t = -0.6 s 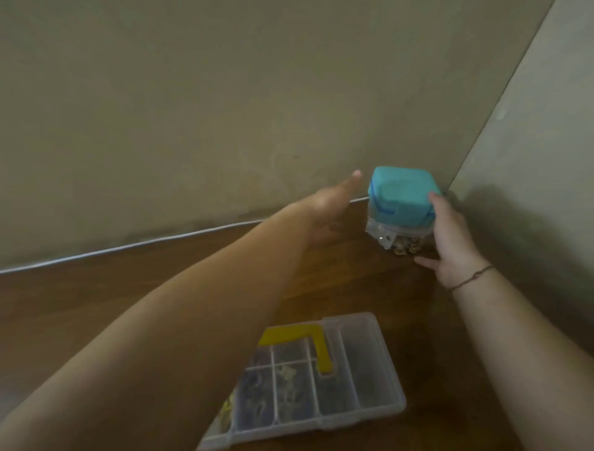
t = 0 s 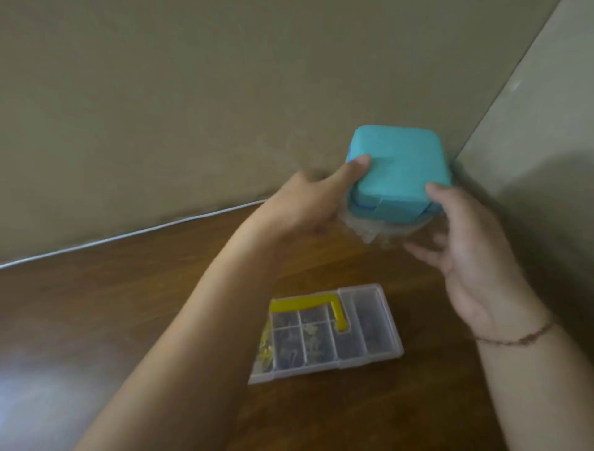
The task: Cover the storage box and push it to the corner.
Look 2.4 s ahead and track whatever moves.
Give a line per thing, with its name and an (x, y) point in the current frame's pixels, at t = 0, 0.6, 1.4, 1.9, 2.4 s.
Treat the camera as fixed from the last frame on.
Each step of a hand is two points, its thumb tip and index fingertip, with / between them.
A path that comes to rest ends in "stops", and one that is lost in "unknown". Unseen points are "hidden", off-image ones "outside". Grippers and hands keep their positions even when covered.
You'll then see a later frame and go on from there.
teal case stacked on clear trinket tub: (396, 183) (294, 304) (391, 191) (414, 136) (419, 136)
clear compartment storage box with yellow handle: (316, 335) (316, 335) (377, 242) (402, 183) (410, 177)
left hand: (370, 152)/(359, 188) (230, 316)/(255, 296) (361, 259)/(313, 215) (389, 191)/(358, 164) (393, 217)/(357, 179)
right hand: (429, 184)/(422, 170) (334, 316)/(332, 284) (433, 234)/(445, 211) (437, 176)/(462, 155) (434, 209)/(469, 168)

